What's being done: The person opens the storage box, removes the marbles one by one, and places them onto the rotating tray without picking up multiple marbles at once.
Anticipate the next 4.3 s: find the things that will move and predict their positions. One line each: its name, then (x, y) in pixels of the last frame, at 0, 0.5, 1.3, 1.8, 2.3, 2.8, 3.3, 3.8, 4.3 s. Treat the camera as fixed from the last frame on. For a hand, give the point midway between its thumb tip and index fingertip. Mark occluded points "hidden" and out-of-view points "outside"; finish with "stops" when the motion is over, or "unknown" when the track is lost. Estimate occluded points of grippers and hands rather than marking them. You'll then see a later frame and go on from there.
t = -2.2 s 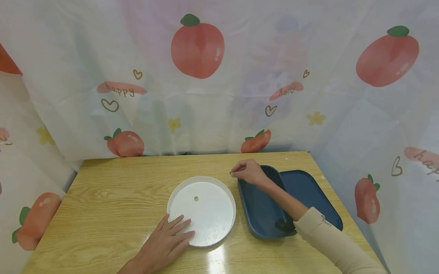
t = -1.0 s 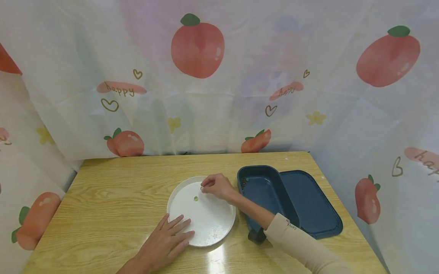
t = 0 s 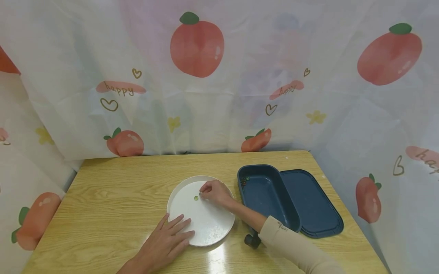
right hand: (209, 193) (209, 194) (208, 194) (213, 184) (229, 173) (248, 169) (255, 174) (256, 176) (257, 178)

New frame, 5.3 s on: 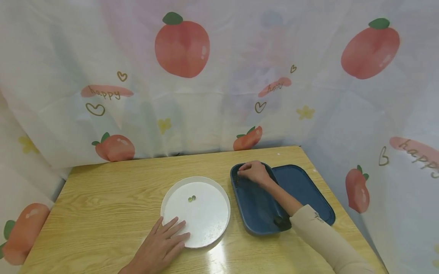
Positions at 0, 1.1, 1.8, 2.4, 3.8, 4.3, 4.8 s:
teal glass marble: (239, 174) (197, 192) (197, 198) stops
right hand: (246, 172) (206, 192) (206, 199) (205, 200) (210, 183) (225, 172) (240, 167)

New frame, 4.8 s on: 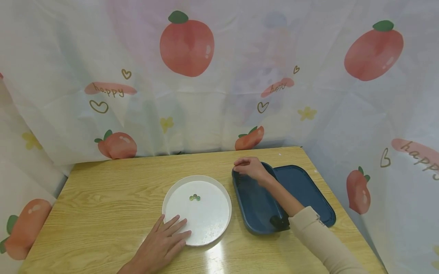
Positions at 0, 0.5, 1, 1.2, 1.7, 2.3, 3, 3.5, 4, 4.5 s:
dark glass marble: hidden hidden hidden hidden (240, 178) (241, 176) (237, 172) (218, 172) (200, 180) (198, 187)
right hand: (242, 166) (246, 169) (247, 174) (248, 175) (248, 176) (249, 176) (245, 171) (225, 173) (208, 180) (205, 187)

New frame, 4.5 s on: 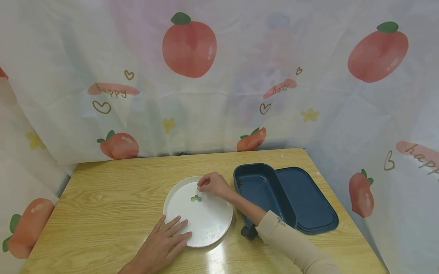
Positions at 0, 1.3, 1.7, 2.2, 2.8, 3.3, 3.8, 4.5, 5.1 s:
right hand: (207, 188) (207, 193) (207, 193) (208, 189) (224, 173) (243, 171) (249, 174) (248, 180) (249, 180)

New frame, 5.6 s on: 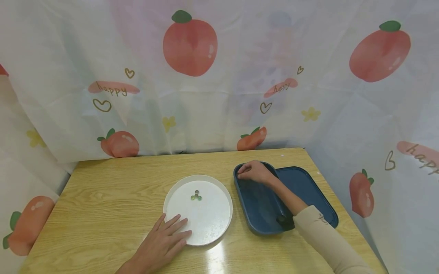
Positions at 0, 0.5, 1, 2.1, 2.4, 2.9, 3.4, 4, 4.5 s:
red glass marble: (238, 177) (223, 175) (207, 183) (201, 191) stops
right hand: (246, 175) (231, 176) (216, 183) (210, 193) (210, 193) (210, 193) (211, 184) (227, 171) (242, 171)

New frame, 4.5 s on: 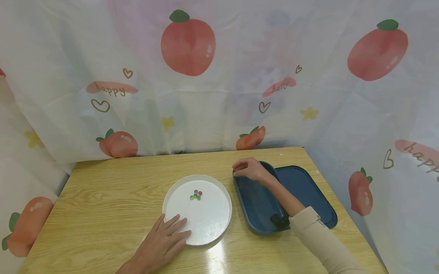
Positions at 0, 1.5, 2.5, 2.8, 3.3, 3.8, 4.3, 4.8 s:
clear glass marble: hidden (239, 179) (243, 175) (239, 171) (222, 168) (206, 180) (203, 185) (200, 187)
right hand: (241, 170) (246, 178) (250, 174) (247, 170) (231, 169) (214, 180) (211, 186) (208, 187)

